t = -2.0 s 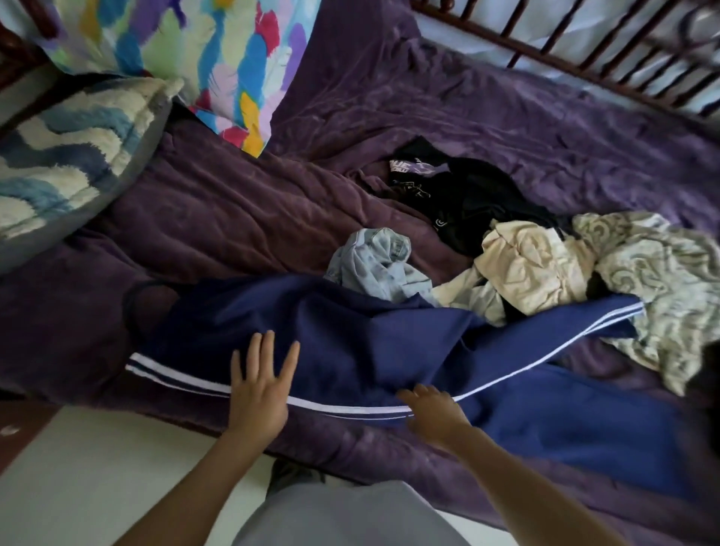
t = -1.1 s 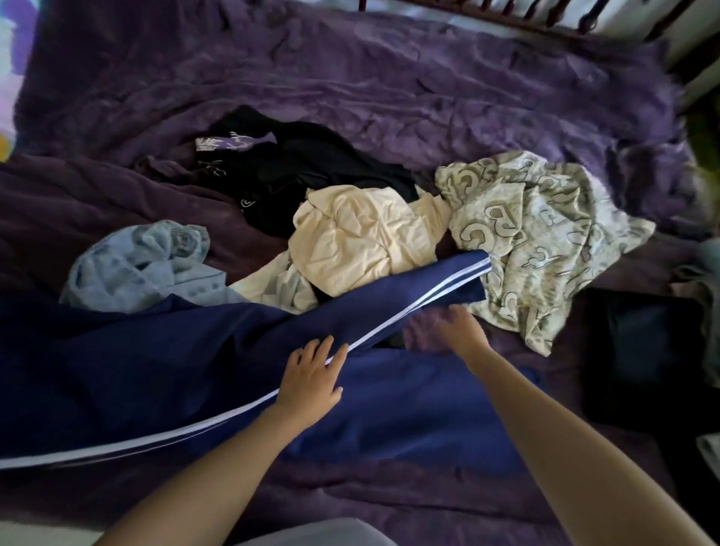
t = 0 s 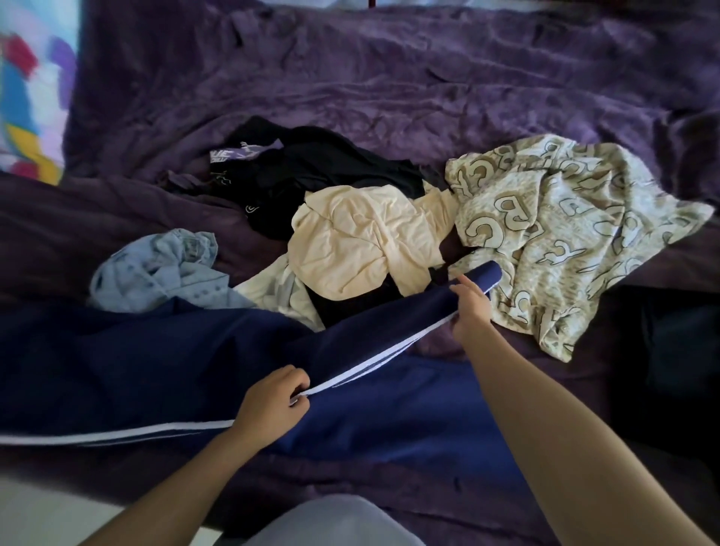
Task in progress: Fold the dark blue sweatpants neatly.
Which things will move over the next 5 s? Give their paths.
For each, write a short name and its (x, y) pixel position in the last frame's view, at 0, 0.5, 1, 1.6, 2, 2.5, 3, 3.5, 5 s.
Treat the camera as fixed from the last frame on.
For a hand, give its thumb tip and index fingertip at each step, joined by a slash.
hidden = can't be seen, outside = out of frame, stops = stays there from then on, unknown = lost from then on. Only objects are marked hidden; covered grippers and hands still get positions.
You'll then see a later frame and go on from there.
dark blue sweatpants with white stripes: (208, 366) (224, 388) (207, 384) (231, 390) (225, 388) (218, 372) (228, 379) (237, 364) (28, 388)
left hand: (300, 397)/(306, 386) (320, 453)/(328, 451) (286, 411)/(286, 371) (224, 324)/(231, 324) (191, 320)/(207, 317) (182, 275)/(177, 256) (229, 350)/(233, 309) (282, 423)/(289, 387) outside
right hand: (448, 290)/(451, 274) (553, 470)/(599, 468) (530, 470)/(548, 478) (519, 442)/(553, 427) (310, 384)/(315, 345) (306, 375)/(316, 337) (471, 465)/(494, 439) (533, 473)/(567, 466) outside

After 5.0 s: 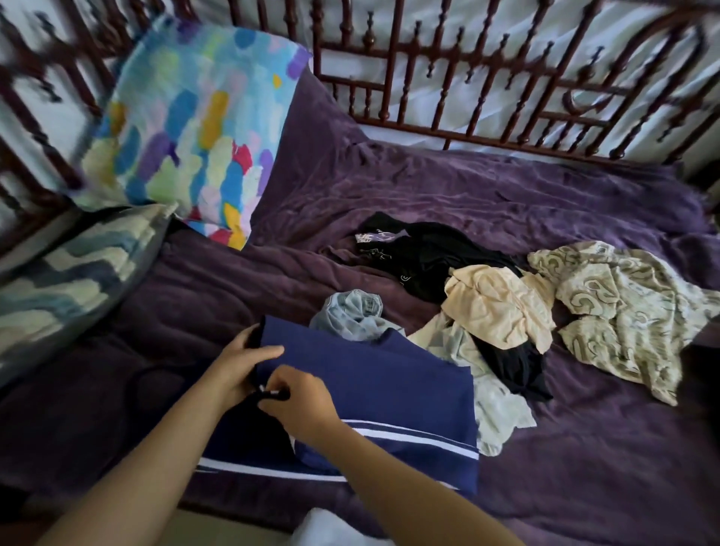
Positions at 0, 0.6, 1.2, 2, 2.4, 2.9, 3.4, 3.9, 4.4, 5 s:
dark blue sweatpants with white stripes: (366, 394) (316, 401) (315, 400) (317, 404) (318, 384) (394, 407) (387, 408) (386, 418) (322, 400) (292, 390)
left hand: (282, 344)/(278, 327) (199, 375)/(162, 347) (215, 469)/(235, 408) (223, 496)/(250, 423) (415, 383)/(419, 362) (448, 360)/(441, 364) (450, 342)/(441, 339) (454, 346)/(445, 339) (281, 465)/(271, 424) (268, 410)/(266, 400)
right hand: (262, 397)/(270, 389) (418, 426)/(434, 417) (419, 497)/(421, 450) (451, 487)/(448, 456) (457, 473)/(456, 469) (466, 464)/(454, 456) (453, 485)/(451, 473) (460, 509)/(465, 475) (435, 468)/(447, 459) (316, 397)/(331, 347)

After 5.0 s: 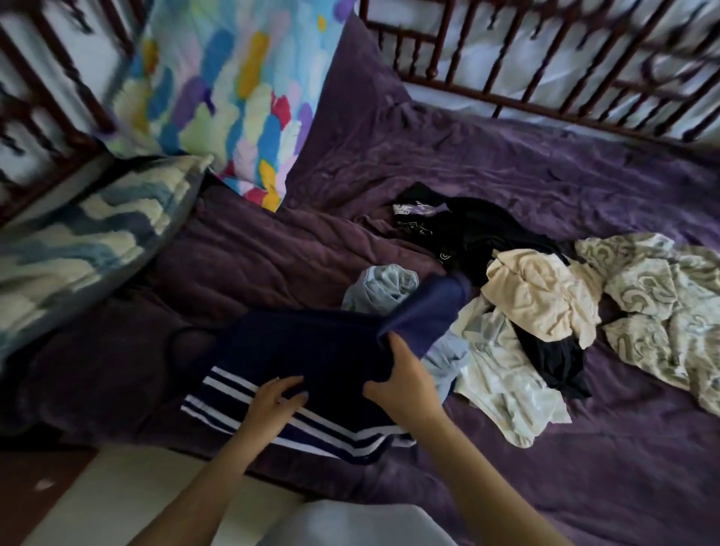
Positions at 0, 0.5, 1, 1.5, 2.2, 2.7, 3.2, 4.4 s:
dark blue sweatpants with white stripes: (332, 366) (298, 360) (288, 357) (282, 351) (278, 374) (279, 360) (286, 345) outside
left hand: (304, 382)/(300, 371) (254, 389)/(259, 359) (231, 374)/(231, 345) (224, 349)/(222, 318) (209, 362)/(194, 339) (218, 469)/(249, 396) (246, 396)/(259, 361) outside
right hand: (362, 379)/(378, 327) (300, 417)/(302, 377) (358, 432)/(346, 407) (368, 442)/(361, 424) (310, 497)/(332, 440) (329, 504)/(301, 424) (351, 395)/(331, 364) outside

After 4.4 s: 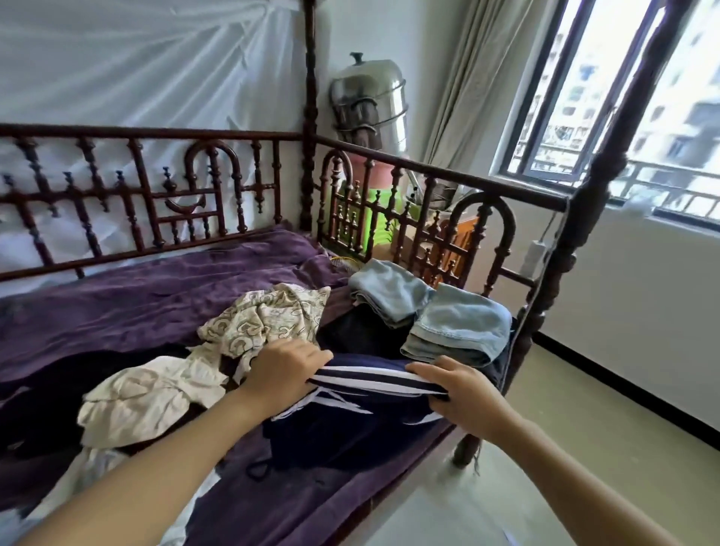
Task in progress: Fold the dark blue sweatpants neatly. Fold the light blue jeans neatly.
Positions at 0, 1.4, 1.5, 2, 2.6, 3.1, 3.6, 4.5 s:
dark blue sweatpants with white stripes: (354, 405) (349, 253) (364, 239) (404, 280) (404, 280) (404, 280) hidden hidden
left hand: (302, 387)/(321, 366) (327, 239)/(328, 233) (346, 224)/(344, 216) (362, 286)/(365, 270) (318, 287)/(305, 266) (182, 406)/(133, 375) outside outside
right hand: (429, 397)/(401, 362) (384, 236)/(369, 228) (399, 232)/(388, 217) (400, 298)/(399, 292) (354, 284)/(347, 275) (267, 348)/(242, 332) (151, 495)/(98, 477) outside

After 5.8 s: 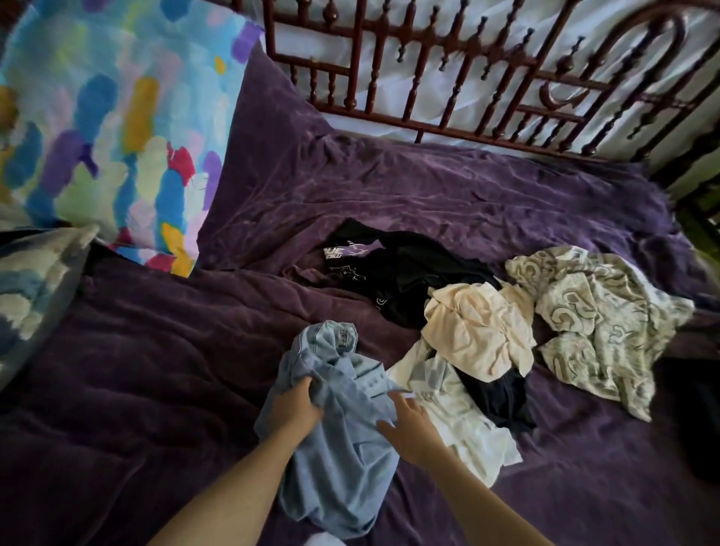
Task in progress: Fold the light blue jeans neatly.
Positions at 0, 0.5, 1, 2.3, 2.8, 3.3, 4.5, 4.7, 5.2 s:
light blue jeans: (340, 428) (353, 426) (497, 164) (343, 412) (342, 400) (356, 416) (360, 483) (264, 512) (209, 477)
left hand: (322, 395)/(310, 374) (360, 381)/(344, 392) unknown
right hand: (375, 417)/(385, 387) (376, 436)/(389, 380) (538, 248)/(603, 192) (424, 396)/(431, 360) (303, 491)/(301, 453) (215, 534)/(223, 451) (503, 189)/(475, 188) (257, 271)/(252, 226) (347, 478)/(348, 439)

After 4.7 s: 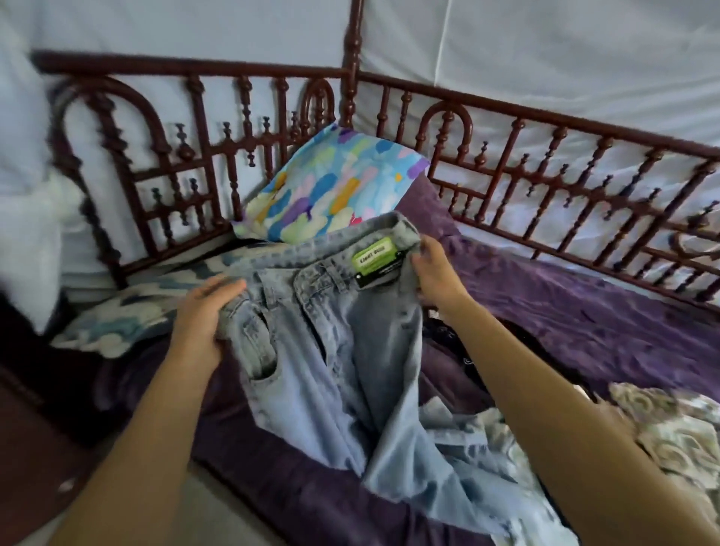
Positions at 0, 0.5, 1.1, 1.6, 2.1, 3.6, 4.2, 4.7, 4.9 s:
light blue jeans: (360, 405) (308, 414) (308, 414) (293, 393) (328, 400) (395, 390) (379, 414) stops
left hand: (244, 280)/(251, 281) (273, 447)/(256, 416) (303, 498)/(332, 445) (341, 426)/(335, 430) (336, 380)/(341, 383) (416, 349)/(407, 317) (364, 430)/(362, 433) (347, 490)/(364, 454) (340, 481)/(350, 442)
right hand: (413, 252)/(414, 237) (404, 459)/(412, 437) (498, 511)/(495, 460) (433, 471)/(432, 454) (499, 455)/(509, 455) (661, 477)/(659, 493) outside outside outside

